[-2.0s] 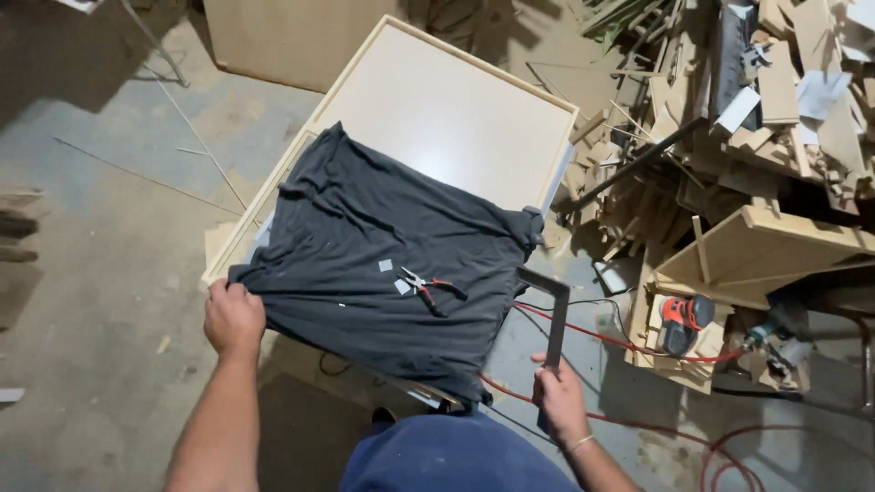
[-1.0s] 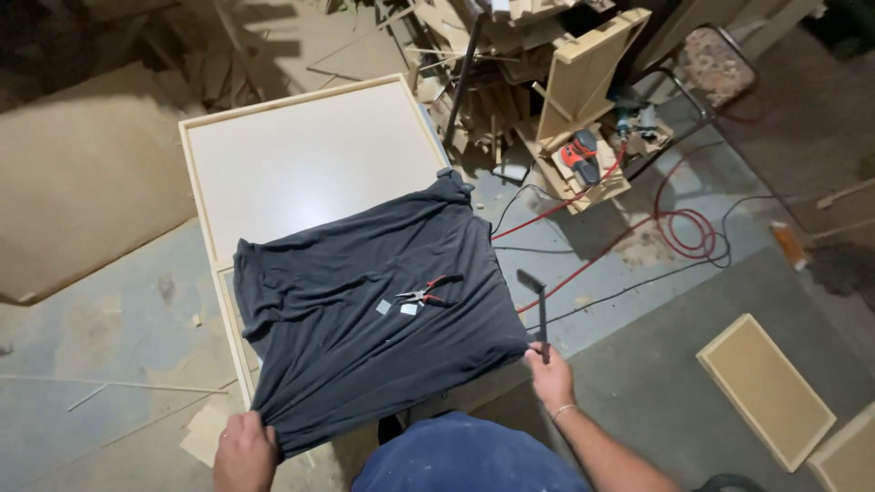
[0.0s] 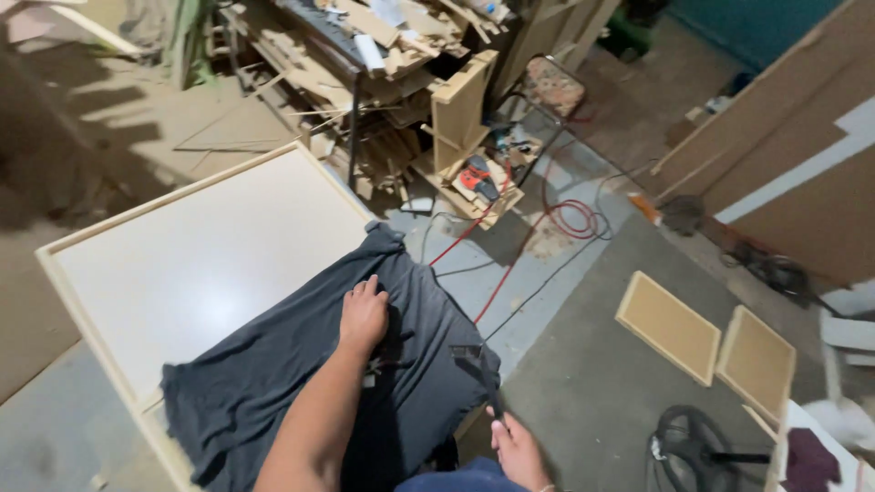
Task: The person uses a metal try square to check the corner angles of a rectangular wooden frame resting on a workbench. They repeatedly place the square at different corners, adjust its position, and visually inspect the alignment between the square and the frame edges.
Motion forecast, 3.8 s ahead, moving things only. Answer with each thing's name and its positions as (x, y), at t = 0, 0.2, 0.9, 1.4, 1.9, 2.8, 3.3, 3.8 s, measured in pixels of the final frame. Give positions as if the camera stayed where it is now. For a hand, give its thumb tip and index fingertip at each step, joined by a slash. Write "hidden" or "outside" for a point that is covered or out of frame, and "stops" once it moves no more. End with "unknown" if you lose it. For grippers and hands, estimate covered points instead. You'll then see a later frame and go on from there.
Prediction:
metal try square: (485, 376) (491, 376) (470, 384) (471, 356) (475, 355) (431, 325) (415, 304) (410, 303)
dark grey T-shirt: (335, 376) (328, 371) (344, 371) (338, 380) (319, 380) (315, 373) (315, 373) (315, 365)
left hand: (380, 308)/(381, 305) (385, 297)/(387, 296) (373, 303)/(371, 302) (367, 295)/(365, 294) (393, 272)/(391, 271) (388, 259)/(384, 257) (406, 263)/(403, 251) (383, 260)/(373, 245)
right hand: (497, 421)/(495, 443) (508, 421)/(497, 408) (497, 417)/(485, 407) (501, 400)/(495, 385) (506, 398)/(501, 387) (475, 355)/(459, 331) (450, 330)/(436, 309) (440, 330)/(431, 309)

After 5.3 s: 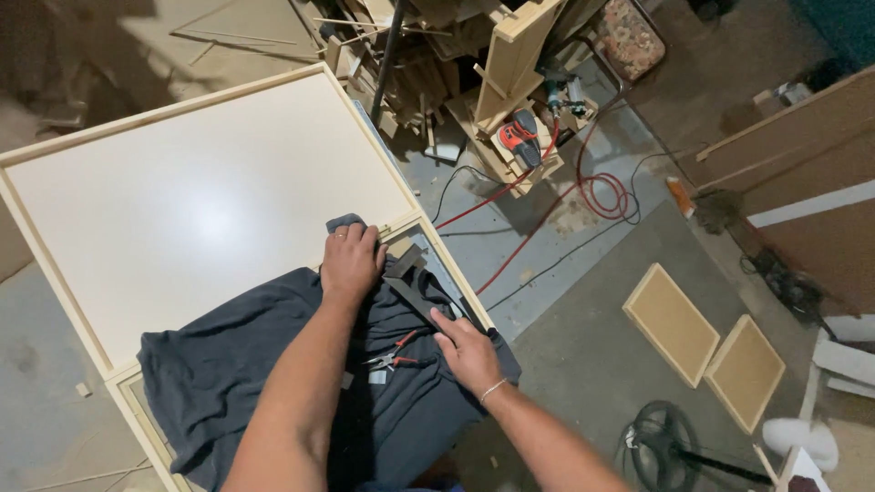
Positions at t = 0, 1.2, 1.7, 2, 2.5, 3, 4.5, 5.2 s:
left hand: (386, 249)/(373, 233) (387, 250)/(373, 234) (386, 250)/(374, 234) (385, 251)/(373, 235) (385, 251)/(373, 234) (385, 251)/(373, 233) (455, 219)/(439, 244) (456, 218)/(439, 246)

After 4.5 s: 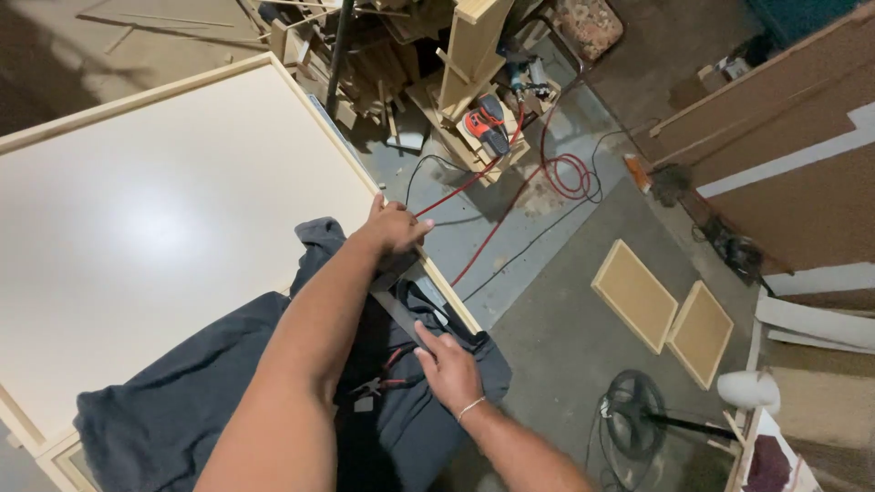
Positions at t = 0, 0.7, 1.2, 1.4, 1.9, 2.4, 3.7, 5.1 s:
metal try square: (396, 310) (391, 322) (390, 313) (385, 323) (392, 314) (398, 317) (399, 320) (405, 335)
left hand: (434, 218)/(417, 245) (434, 217)/(417, 247) (434, 218)/(416, 245) (433, 218)/(416, 246) (434, 217)/(415, 242) (425, 237)/(423, 235) (366, 213)/(366, 217) (413, 386)/(406, 389)
right hand: (418, 352)/(419, 323) (419, 358)/(417, 329) (419, 350)/(415, 321) (413, 358)/(407, 329) (423, 352)/(418, 323) (427, 356)/(424, 327) (427, 361)/(427, 331) (435, 346)/(437, 337)

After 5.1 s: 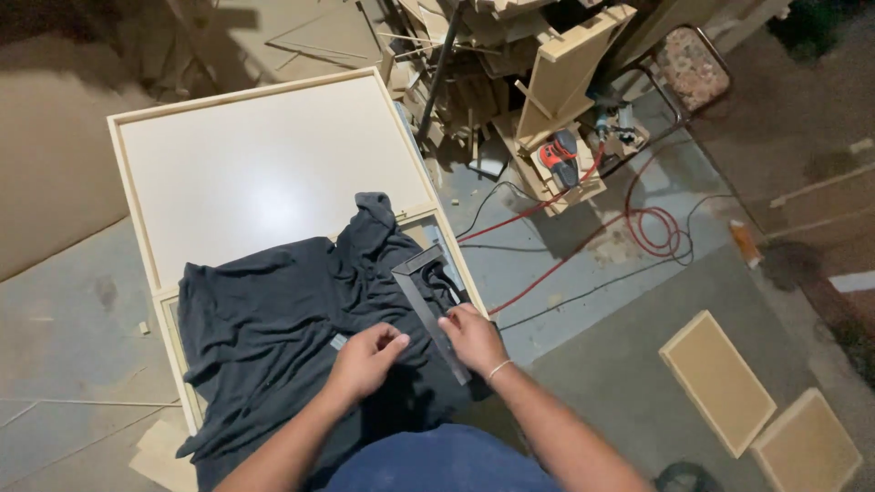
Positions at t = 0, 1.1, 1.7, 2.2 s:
red-handled pliers: hidden (449, 232) (422, 228) (360, 269)
left hand: (407, 339)/(404, 343) (373, 317)/(351, 292) (372, 313)/(349, 288) (349, 303)/(336, 282)
right hand: (440, 320)/(446, 316) (460, 253)/(476, 250) (426, 233)/(434, 236) (376, 283)/(391, 277)

